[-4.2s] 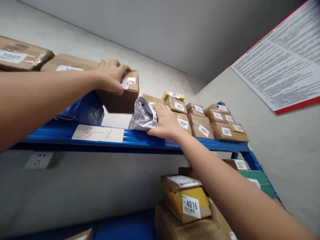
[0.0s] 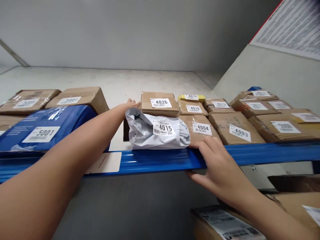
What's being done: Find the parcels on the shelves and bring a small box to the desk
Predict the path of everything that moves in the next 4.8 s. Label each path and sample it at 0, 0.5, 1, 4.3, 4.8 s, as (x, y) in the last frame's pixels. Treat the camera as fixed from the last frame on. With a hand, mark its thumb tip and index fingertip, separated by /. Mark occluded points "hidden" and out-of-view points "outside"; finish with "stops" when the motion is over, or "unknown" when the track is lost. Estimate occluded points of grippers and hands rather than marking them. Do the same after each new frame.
brown cardboard box labelled 4029: hidden (146, 87) (160, 88) hidden hidden
right hand: (192, 164)/(188, 150) (171, 114)/(175, 97) (149, 109)/(163, 104) unknown

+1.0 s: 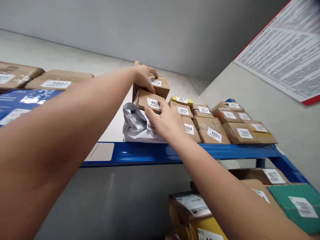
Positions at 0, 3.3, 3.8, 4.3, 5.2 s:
brown cardboard box labelled 4029: (156, 87) hidden hidden (146, 89) (146, 89)

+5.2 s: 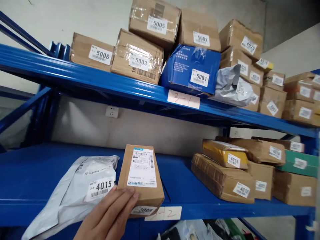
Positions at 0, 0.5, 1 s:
left hand: (128, 212)/(138, 197) (127, 208)/(136, 195) (123, 204)/(135, 195)

